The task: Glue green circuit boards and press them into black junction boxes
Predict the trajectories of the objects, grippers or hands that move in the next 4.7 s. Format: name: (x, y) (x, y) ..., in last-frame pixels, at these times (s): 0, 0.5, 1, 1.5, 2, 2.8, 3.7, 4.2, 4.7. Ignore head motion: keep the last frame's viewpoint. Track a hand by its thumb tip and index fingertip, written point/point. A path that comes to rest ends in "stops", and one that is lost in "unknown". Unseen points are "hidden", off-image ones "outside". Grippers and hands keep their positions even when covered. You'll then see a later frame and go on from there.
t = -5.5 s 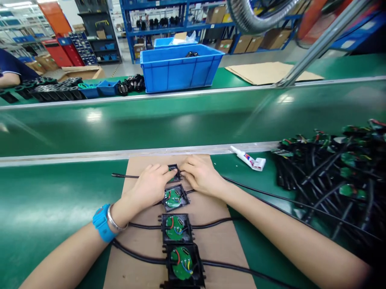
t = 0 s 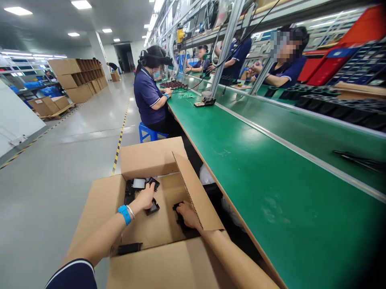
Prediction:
black junction box: (151, 206) (184, 214) (271, 235) hidden hidden hidden hidden hidden hidden
black junction box: hidden (177, 186) outside hidden hidden hidden hidden hidden hidden
right hand: (178, 217)/(177, 210) (186, 198)/(187, 199) unknown

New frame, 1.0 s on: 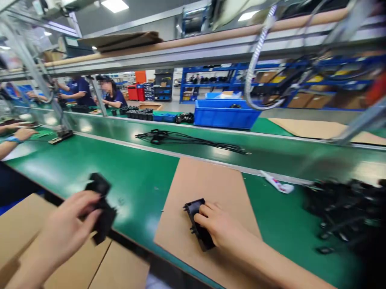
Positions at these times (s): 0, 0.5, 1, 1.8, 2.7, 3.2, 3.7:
black junction box: (98, 186) (213, 179) (201, 179) (199, 165) (206, 167) (199, 171) (204, 171)
black junction box: (104, 221) (210, 196) (216, 195) (217, 198) (206, 191) (199, 196) (205, 194)
black junction box: (195, 210) (210, 215) (212, 210) (214, 213) (208, 205) (199, 212) (205, 208)
black junction box: (204, 234) (219, 239) (222, 229) (225, 233) (217, 219) (220, 230) (220, 230)
left hand: (117, 201)/(119, 194) (214, 186)/(212, 182) (203, 180)/(206, 179) (200, 168)/(200, 167) (208, 169)/(210, 165) (213, 172)/(212, 170) (215, 171)/(213, 170)
right hand: (205, 223)/(198, 226) (221, 228)/(219, 227) (229, 224)/(226, 221) (223, 211)/(215, 185) (211, 217)/(208, 198) (207, 229)/(205, 200) outside

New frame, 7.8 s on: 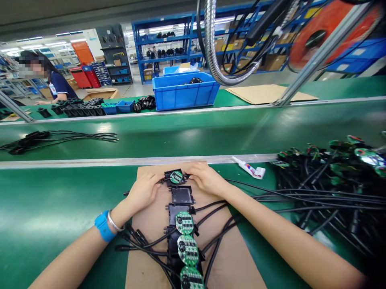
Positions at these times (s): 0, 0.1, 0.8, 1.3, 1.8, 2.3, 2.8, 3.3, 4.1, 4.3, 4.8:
green circuit board with cables: (185, 223) (185, 223) (183, 194) (178, 195) stops
green circuit board with cables: (188, 250) (188, 250) (188, 250) (190, 254) (183, 217) (178, 218) stops
green circuit board with cables: (192, 279) (192, 279) (192, 279) (192, 279) (192, 279) (192, 279) outside (182, 244) (180, 248) stops
green circuit board with cables: hidden hidden hidden hidden hidden hidden outside outside (191, 285) (185, 287) outside
left hand: (157, 183)/(163, 177) (156, 187)/(162, 181) (166, 197)/(170, 190) (169, 233)/(169, 228) (161, 219)/(162, 219) (168, 258)/(169, 245) (168, 271)/(172, 271) (159, 241)/(157, 243) (146, 276)/(143, 287) (140, 279)/outside (148, 274)/(152, 270)
right hand: (191, 175)/(184, 175) (193, 181)/(187, 178) (199, 197)/(200, 197) (193, 233)/(191, 223) (198, 217)/(194, 212) (196, 260)/(196, 249) outside/(203, 286) (203, 239)/(205, 239) (233, 275)/outside (227, 271)/outside (224, 270)/(227, 282)

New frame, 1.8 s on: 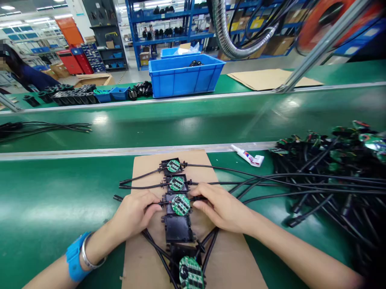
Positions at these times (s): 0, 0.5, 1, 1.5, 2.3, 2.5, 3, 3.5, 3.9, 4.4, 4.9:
white glue tube: (249, 157) (249, 157) (249, 157) (249, 157) (249, 157) (249, 157) (249, 157) (249, 157) (241, 153) (185, 172) (177, 180)
green circuit board with cables: (191, 273) (191, 273) (191, 274) (180, 230) (177, 234) (177, 234) (177, 234) (182, 235) stops
green circuit board with cables: hidden hidden outside outside (188, 266) (182, 267) (182, 273) (183, 268) stops
left hand: (159, 207)/(160, 207) (165, 243)/(166, 231) (165, 256)/(170, 255) (157, 228)/(155, 229) (144, 259)/(141, 269) (139, 263)/(136, 273) (146, 257)/(150, 254) (150, 230)/(154, 229) (167, 201)/(170, 202) (184, 180)/(176, 188) (180, 184)/(180, 186)
right hand: (196, 204)/(192, 200) (194, 245)/(193, 234) outside/(199, 268) (200, 224)/(203, 224) (228, 257)/(238, 275) (223, 253)/(232, 272) (220, 252)/(222, 263) (214, 216)/(211, 216) (235, 148)/(243, 152) (183, 178)/(186, 181) (181, 184)/(185, 194)

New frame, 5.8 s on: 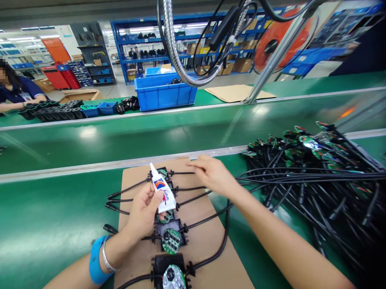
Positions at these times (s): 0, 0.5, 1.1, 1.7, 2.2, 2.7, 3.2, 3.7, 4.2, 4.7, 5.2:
white glue tube: (162, 190) (160, 189) (160, 189) (166, 186) (170, 160) (163, 160) (162, 161) (167, 161) (169, 158) (176, 155) (165, 170)
left hand: (165, 191)/(162, 197) (162, 189)/(160, 193) (164, 190)/(160, 194) (159, 183)/(162, 195) (149, 186)/(154, 183) (148, 192)/(157, 183) (149, 192)/(156, 184) (149, 192)/(156, 184) (149, 193)/(157, 184) (152, 208)/(163, 198) (161, 225)/(169, 208)
right hand: (195, 169)/(186, 168) (212, 162)/(202, 163) (224, 158)/(217, 157) (170, 184)/(162, 184) (165, 163)/(166, 168) (158, 165)/(162, 170) (157, 165)/(162, 169) (161, 166)/(167, 170) (163, 162)/(171, 169) (169, 160)/(172, 165) (160, 176)/(163, 179)

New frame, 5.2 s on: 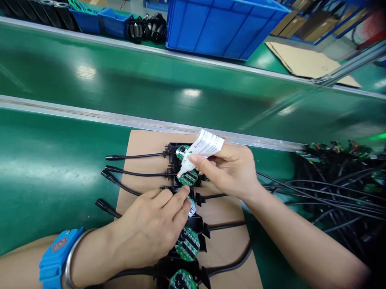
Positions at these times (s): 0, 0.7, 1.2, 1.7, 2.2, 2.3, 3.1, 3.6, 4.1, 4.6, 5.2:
white glue tube: (201, 150) (221, 153) (217, 151) (209, 197) (224, 216) (229, 217) (253, 225) (214, 253) (238, 258) (232, 254) outside
left hand: (177, 222)/(191, 201) (173, 218)/(190, 201) (172, 219)/(190, 201) (159, 243)/(168, 241) (161, 251)/(170, 246) (162, 252)/(170, 246) outside/(182, 282) outside/(179, 280) outside/(179, 282) outside/(180, 281) outside/(160, 285)
right hand: (192, 158)/(196, 163) (210, 164)/(216, 170) (206, 159)/(210, 163) (196, 205)/(197, 215) (207, 216)/(206, 228) (211, 216)/(210, 225) (223, 222)/(227, 224) (198, 250)/(192, 259) (220, 250)/(216, 262) (212, 243)/(211, 258) outside

